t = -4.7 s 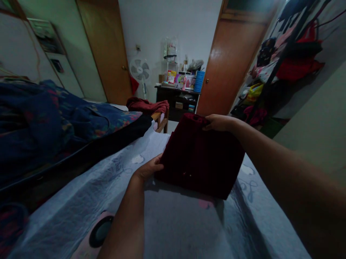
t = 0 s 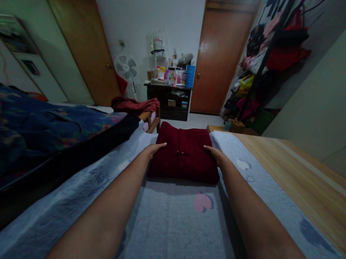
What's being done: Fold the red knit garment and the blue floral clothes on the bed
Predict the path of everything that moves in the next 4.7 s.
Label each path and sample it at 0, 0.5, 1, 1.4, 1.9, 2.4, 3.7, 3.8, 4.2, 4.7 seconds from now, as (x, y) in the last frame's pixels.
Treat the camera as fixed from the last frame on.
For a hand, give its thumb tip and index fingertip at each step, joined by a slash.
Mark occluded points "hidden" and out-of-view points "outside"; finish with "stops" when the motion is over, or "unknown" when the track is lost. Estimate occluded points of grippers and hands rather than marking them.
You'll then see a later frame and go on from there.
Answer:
dark red knit garment: (184, 153) (185, 152) (187, 161) (189, 234) outside outside stops
left hand: (168, 145)/(167, 145) (166, 144)/(170, 146) (163, 151)/(170, 152) (150, 201)/(160, 190) outside/(142, 236) (149, 213)/(141, 198) (168, 229)/(174, 206) (169, 225)/(175, 205) (186, 203)/(178, 202) (173, 204)/(173, 190)

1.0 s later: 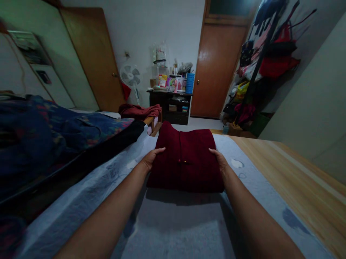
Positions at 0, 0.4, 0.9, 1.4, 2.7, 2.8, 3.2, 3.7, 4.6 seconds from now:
dark red knit garment: (186, 158) (187, 210) outside outside stops
left hand: (166, 151)/(172, 152) (157, 187)/(164, 181) (147, 237)/(150, 218) (156, 198)/(149, 190) (171, 214)/(175, 197) (172, 211)/(177, 196) (185, 193)/(179, 193) (175, 194)/(174, 182) (191, 206)/(189, 186)
right hand: (208, 151)/(202, 149) (220, 186)/(210, 184) (222, 230)/(219, 215) (219, 220)/(217, 202) (186, 213)/(185, 215) (186, 212)/(185, 212) (193, 218)/(187, 214) (199, 214)/(200, 195) (196, 194)/(196, 180)

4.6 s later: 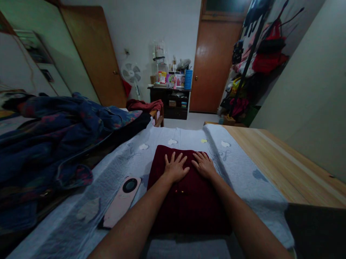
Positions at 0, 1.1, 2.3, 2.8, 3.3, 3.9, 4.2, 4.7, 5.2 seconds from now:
right hand: (192, 161)/(193, 154) (191, 163)/(192, 155) (184, 166)/(184, 157) (183, 166)/(184, 157) (181, 165)/(184, 157) (182, 166)/(184, 158) (183, 166)/(184, 158) (187, 159)/(189, 153) (194, 157)/(196, 151)

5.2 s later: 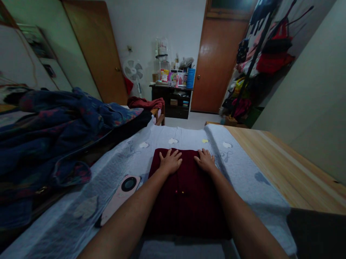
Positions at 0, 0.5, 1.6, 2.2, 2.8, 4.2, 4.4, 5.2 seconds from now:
left hand: (182, 160)/(182, 154) (181, 168)/(183, 159) (186, 187)/(185, 173) (186, 187)/(185, 173) (186, 187)/(186, 173) (172, 159)/(173, 152) (171, 158)/(171, 151) (167, 181)/(166, 169)
right hand: (195, 158)/(197, 151) (186, 174)/(184, 165) (195, 166)/(192, 159) (194, 180)/(192, 172) (197, 167)/(196, 158) (184, 181)/(184, 172) stops

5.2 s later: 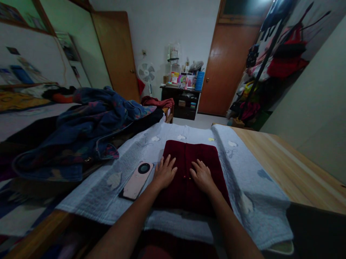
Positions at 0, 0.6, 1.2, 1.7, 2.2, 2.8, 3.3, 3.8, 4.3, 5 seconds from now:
dark red knit garment: (190, 176) (191, 176) (191, 176) (191, 177) (194, 168) (197, 120) (197, 133) (195, 149) (192, 168) (192, 172)
left hand: (176, 168)/(175, 159) (170, 161)/(164, 150) (174, 154)/(174, 153) (173, 151)/(176, 154) (173, 145)/(177, 144) (181, 117)/(179, 107) unknown
right hand: (191, 170)/(192, 163) (213, 169)/(216, 161) (212, 163)/(210, 163) (211, 158)/(207, 160) (215, 152)/(211, 152) (216, 124)/(216, 118) (215, 140)/(215, 133) unknown

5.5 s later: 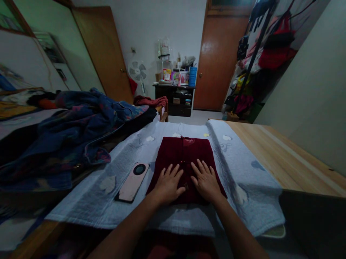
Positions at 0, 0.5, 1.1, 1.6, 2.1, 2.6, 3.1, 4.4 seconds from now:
left hand: (186, 186)/(186, 174) (196, 158)/(197, 149) (195, 160)/(194, 149) stops
right hand: (193, 177)/(191, 164) (194, 181)/(191, 168) (200, 148)/(197, 142) (195, 154)/(196, 146) (195, 171)/(197, 160) (203, 183)/(200, 174) (196, 162)/(194, 153) (188, 163)/(190, 154)

